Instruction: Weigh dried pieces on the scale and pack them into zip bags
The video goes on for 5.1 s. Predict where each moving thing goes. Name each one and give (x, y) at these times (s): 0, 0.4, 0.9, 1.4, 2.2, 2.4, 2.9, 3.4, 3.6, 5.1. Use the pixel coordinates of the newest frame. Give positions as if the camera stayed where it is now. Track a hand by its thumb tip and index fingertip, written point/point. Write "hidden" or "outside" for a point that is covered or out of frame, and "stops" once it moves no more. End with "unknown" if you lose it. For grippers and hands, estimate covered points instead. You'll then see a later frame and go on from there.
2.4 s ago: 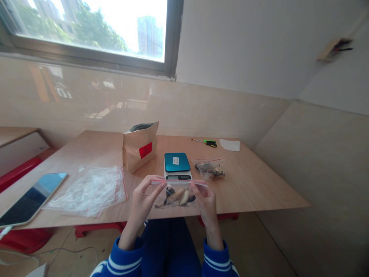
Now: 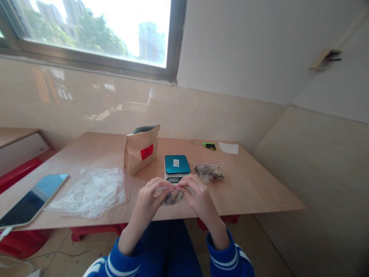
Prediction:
clear zip bag of pale and dark dried pieces: (174, 195) (174, 193) (172, 193) (172, 194) (170, 199) (166, 203) (215, 187) (215, 183) (214, 181) (212, 179)
brown paper pouch with red label: (142, 150) (142, 150) (142, 150) (142, 150) (142, 150) (142, 150) (142, 150) (142, 150) (143, 149) (145, 160)
left hand: (172, 189)/(174, 188) (173, 186)/(174, 186) (167, 186)/(167, 185) (164, 183)/(168, 185) (156, 182)/(159, 187) (148, 179)/(152, 191) (162, 180)/(170, 179) (140, 128)/(137, 121) (145, 132)/(145, 130) (145, 163)/(151, 156)
right hand: (178, 186)/(177, 190) (182, 182)/(176, 186) (177, 186)/(178, 190) (181, 182)/(181, 187) (185, 190)/(183, 195) (191, 193)/(187, 195) (227, 173)/(226, 178) (211, 184)/(216, 178) (208, 172)/(212, 167) unknown

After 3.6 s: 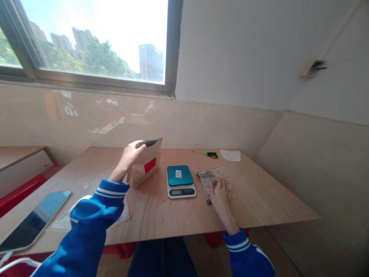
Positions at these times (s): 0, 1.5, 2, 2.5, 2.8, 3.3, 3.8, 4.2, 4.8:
brown paper pouch with red label: (145, 162) (148, 173) (152, 171) stops
small brown dried slice: hidden hidden (158, 172) (183, 169) (180, 170) stops
left hand: (147, 145)/(147, 143) (149, 176)/(154, 168) (146, 167)/(152, 162) (146, 168)/(151, 163) (146, 169)/(151, 165) (153, 181)/(159, 173) (150, 180)/(157, 171) (149, 177)/(155, 169) (146, 174)/(153, 166)

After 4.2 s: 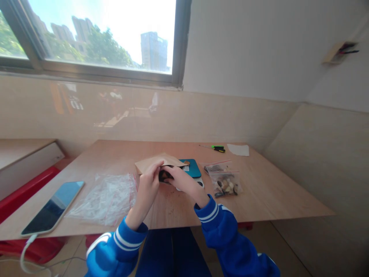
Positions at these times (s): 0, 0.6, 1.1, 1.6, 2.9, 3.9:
brown paper pouch with red label: (159, 165) (160, 164) (161, 165) (161, 164) (157, 168) (155, 157)
bunch of tan dried slices with dark rims: (165, 175) (164, 171) (191, 165) (189, 167) stops
left hand: (158, 170)/(164, 162) (156, 167)/(162, 159) (153, 165)/(158, 158) (153, 166)/(158, 160) (157, 175)/(161, 167) (147, 147)/(148, 143)
right hand: (167, 179)/(157, 172) (169, 174)/(163, 166) (194, 168)/(196, 160) (196, 171)/(193, 166) unknown

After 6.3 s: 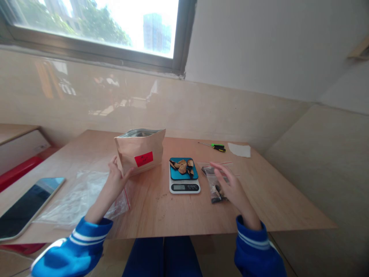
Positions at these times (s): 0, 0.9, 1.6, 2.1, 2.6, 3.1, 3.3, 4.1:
brown paper pouch with red label: (141, 152) (142, 153) (150, 171) (147, 173) (145, 172) (146, 170) (147, 163) (145, 154)
dark-edged dried slice: hidden hidden hidden hidden hidden (155, 173) (191, 163) (180, 173)
left hand: (132, 168)/(118, 156) (116, 149)/(108, 138) (145, 175)/(148, 170) (145, 181)/(149, 173) (143, 178)/(147, 173) (142, 159)/(146, 159) (138, 148)/(139, 144) (113, 134)/(116, 126)
right hand: (215, 172)/(209, 165) (202, 241)/(193, 241) (166, 193)/(157, 182) (149, 175)/(143, 175) (148, 173)/(139, 171) (164, 173)/(160, 171) (193, 162)/(192, 161) (205, 197)/(199, 192)

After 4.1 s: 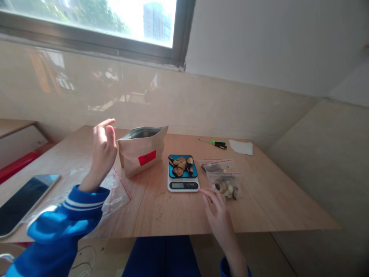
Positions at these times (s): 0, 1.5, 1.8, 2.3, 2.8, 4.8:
clear zip bag with small white label: hidden (156, 201) (160, 217) (148, 202) (152, 197) (155, 195)
left hand: (104, 130)/(109, 121) (158, 222)/(163, 205) (154, 218)/(158, 207) (138, 201)/(138, 190) (144, 193)/(143, 184) (144, 185)/(141, 184)
right hand: (204, 196)/(198, 191) (168, 208)/(161, 208) (160, 211)/(160, 213) (180, 176)/(183, 166) (181, 171)/(179, 163) (174, 161)/(174, 154)

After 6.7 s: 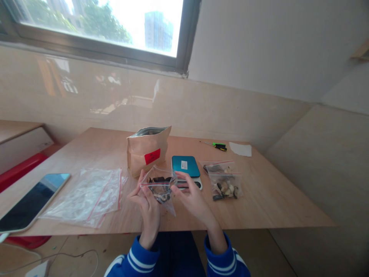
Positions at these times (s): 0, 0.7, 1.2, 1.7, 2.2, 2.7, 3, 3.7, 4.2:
clear zip bag with small white label: (159, 192) (172, 208) (176, 215) (183, 216) (184, 216) (185, 215) (183, 215) (184, 214) (183, 219)
right hand: (175, 183)/(175, 173) (194, 194)/(188, 189) (203, 201)/(199, 202) (214, 203)/(208, 201) (216, 207)/(213, 210) (212, 201)/(207, 196) (207, 202)/(203, 205) (209, 205)/(207, 205) (209, 208)/(206, 209)

